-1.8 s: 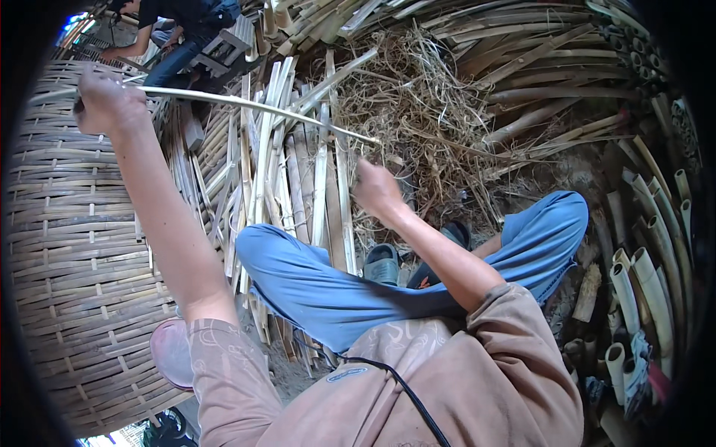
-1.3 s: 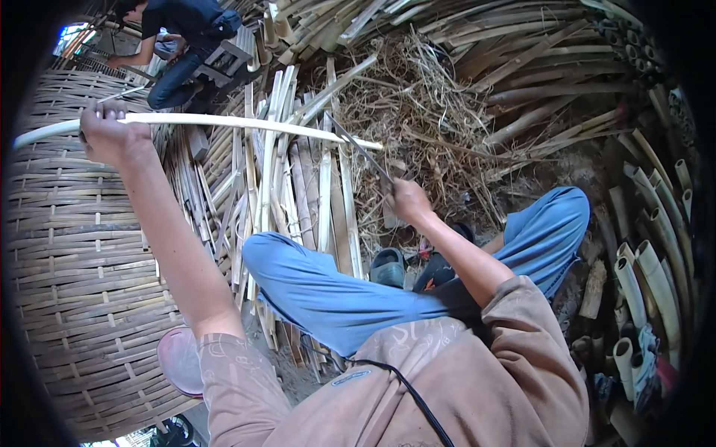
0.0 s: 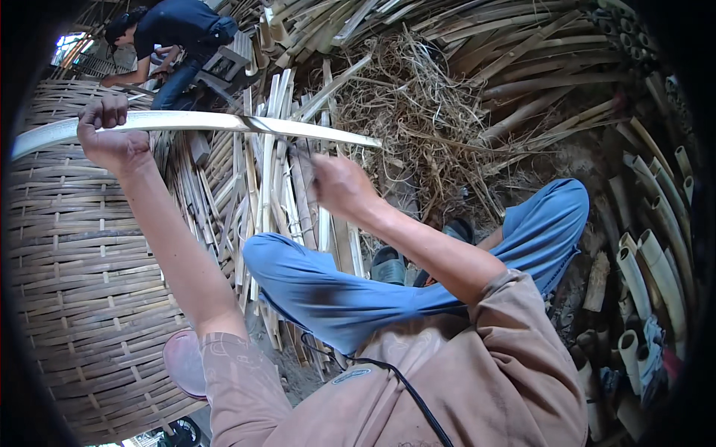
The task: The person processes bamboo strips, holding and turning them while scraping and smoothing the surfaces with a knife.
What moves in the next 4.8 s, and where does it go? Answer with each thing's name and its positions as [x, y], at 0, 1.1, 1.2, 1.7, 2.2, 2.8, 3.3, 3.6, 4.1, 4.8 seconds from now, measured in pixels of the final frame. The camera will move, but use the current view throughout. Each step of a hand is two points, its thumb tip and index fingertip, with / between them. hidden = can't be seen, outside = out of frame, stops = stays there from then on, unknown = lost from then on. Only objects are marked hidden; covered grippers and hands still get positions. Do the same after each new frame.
knife with white handle: [291, 145] [381, 159] [402, 174] [406, 157] [396, 69] [388, 124] [411, 156] [410, 115] [395, 126] [419, 174]
bamboo strip with gray back: [218, 122] [230, 115] [223, 119] [217, 125] [233, 102] [236, 92] [243, 89] [235, 96] [230, 110] [252, 102]
left hand: [100, 105]/[99, 126] [88, 106]/[89, 106] [95, 109]/[96, 114] [90, 121]/[91, 125] [107, 79]/[111, 83] [110, 65]/[115, 58] [114, 55]/[122, 49] [103, 62]/[110, 58] [106, 80]/[108, 89] [113, 88]/[115, 95]
right hand: [329, 178]/[325, 172] [376, 182]/[379, 176] [401, 190]/[406, 190] [413, 177]/[418, 174] [392, 97]/[398, 68] [392, 155]/[397, 156] [413, 178]/[416, 176] [399, 153]/[399, 152] [397, 161]/[401, 158] [413, 194]/[414, 198]

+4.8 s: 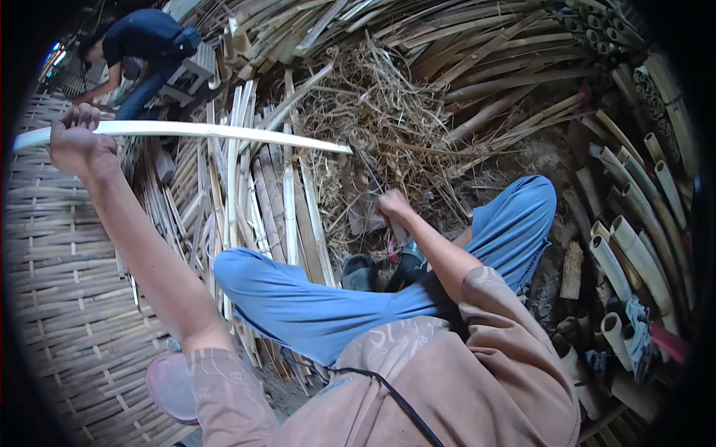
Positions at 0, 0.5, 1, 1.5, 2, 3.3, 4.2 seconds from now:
knife with white handle: [375, 182] [362, 179] [349, 199] [371, 181] [349, 164] [205, 103] [255, 128]
bamboo strip with gray back: [201, 130] [195, 145] [186, 147] [151, 168] [141, 140] [143, 101] [152, 105]
left hand: [69, 126]/[70, 133] [69, 141]/[72, 144] [63, 145]/[65, 153] [49, 203]/[61, 187] [50, 143]/[61, 144] unknown
right hand: [371, 203]/[372, 207] [365, 200]/[368, 205] [356, 193]/[358, 198] [371, 210]/[374, 212] [353, 189]/[358, 190] [258, 145]/[264, 138] [274, 167]/[281, 164]

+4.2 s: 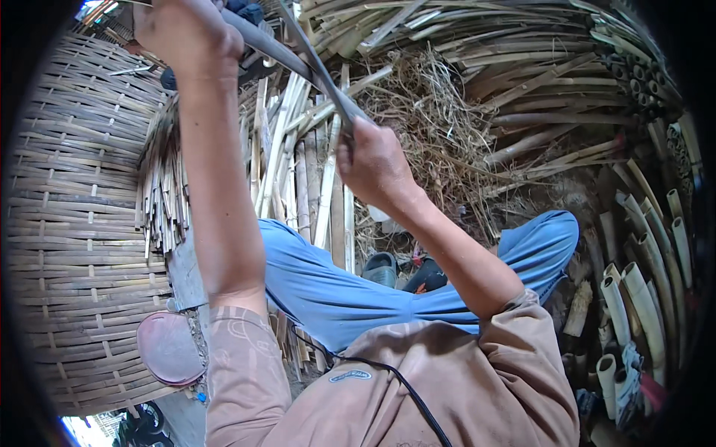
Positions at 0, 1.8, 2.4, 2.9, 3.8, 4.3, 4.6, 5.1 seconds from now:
knife with white handle: [339, 101] [354, 123] [428, 189] [437, 185] [445, 187] [446, 179] [495, 172] [639, 196]
bamboo strip with gray back: [263, 42] [254, 61] [271, 76] [253, 70] [224, 130] [289, 131] stops
left hand: outside [137, 21]/[138, 24] [300, 71]/[284, 71] [264, 77]/[259, 53] [246, 135]/[259, 124] [263, 158]/[251, 133] [387, 154]/[387, 129] [520, 174]/[521, 157]
right hand: [349, 142]/[353, 141] [367, 159]/[372, 162] [430, 215]/[433, 219] [437, 211]/[438, 217] [443, 211]/[444, 216] [438, 203]/[438, 208] [480, 179]/[479, 182] [632, 191]/[627, 185]

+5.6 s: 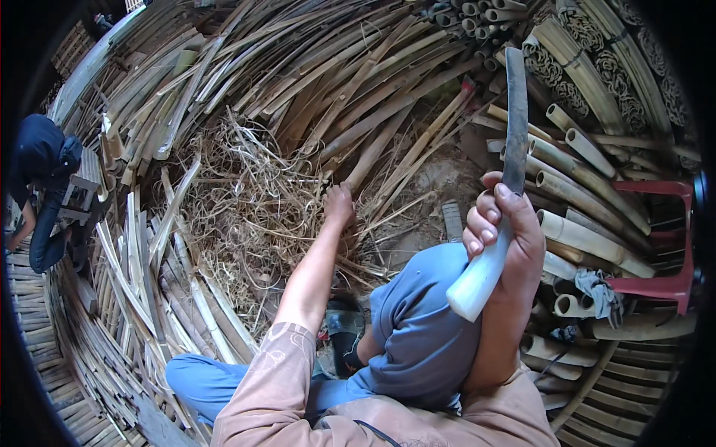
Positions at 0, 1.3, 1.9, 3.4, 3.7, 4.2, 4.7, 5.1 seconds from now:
knife with white handle: [514, 173] [539, 193] [532, 192] [322, 288] [317, 295] [296, 303] [256, 287] [242, 281]
wide tan bamboo strip: [377, 146] [361, 84] [185, 49] [107, 240] [88, 273] [45, 284] [57, 295] [64, 314]
left hand: [349, 194]/[345, 188] [350, 142]/[334, 125] [223, 63]/[199, 45] [171, 249]/[163, 250] [115, 258]/[100, 241] unknown
right hand: [510, 186]/[489, 176] [529, 202]/[514, 187] [514, 201]/[500, 186] [331, 319]/[332, 317] [326, 326]/[326, 325] [308, 329]/[309, 327] [267, 307]/[274, 304] [256, 301]/[258, 295]

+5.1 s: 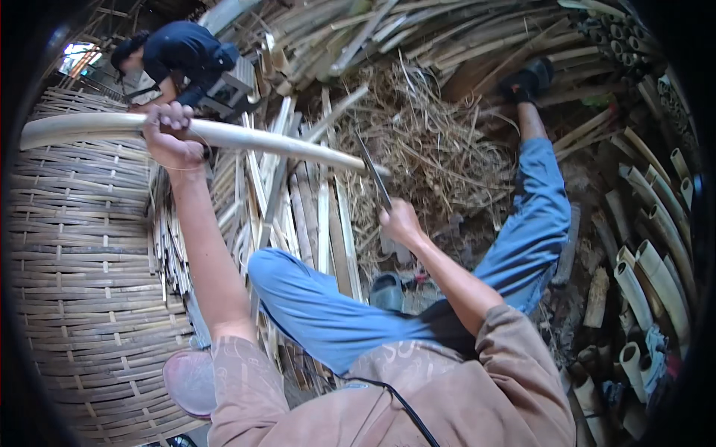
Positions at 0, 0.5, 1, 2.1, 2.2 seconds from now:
wide tan bamboo strip: [207, 132] [205, 143] [203, 155] [202, 154] [207, 136]
left hand: [154, 106]/[159, 122] [138, 125]/[147, 126] [144, 146]/[150, 139] [145, 143]/[151, 135] [151, 123]/[156, 116]

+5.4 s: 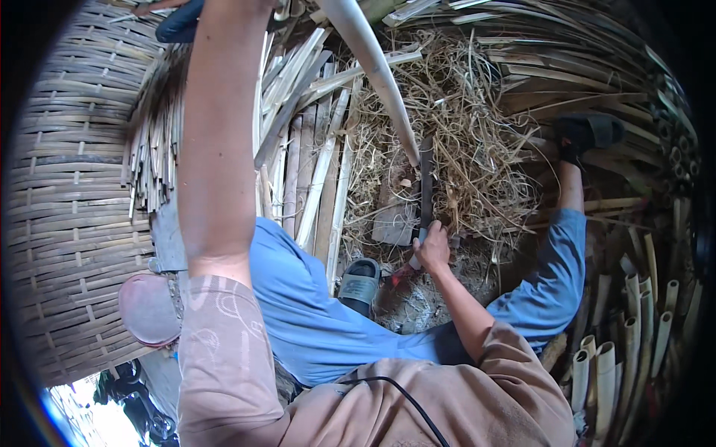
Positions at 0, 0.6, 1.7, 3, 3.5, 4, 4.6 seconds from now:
knife with white handle: [426, 201] [427, 189] [392, 192] [384, 187] [398, 182] [376, 186] [381, 185]
wide tan bamboo strip: [352, 28] [200, 70] [191, 168] [186, 111] [185, 109] [164, 122] [169, 119]
right hand: [417, 238]/[431, 226] [416, 213]/[422, 204] [392, 231]/[392, 223] [382, 211]/[387, 203] [392, 210]/[396, 202] [379, 214]/[381, 205] [379, 211]/[385, 208]

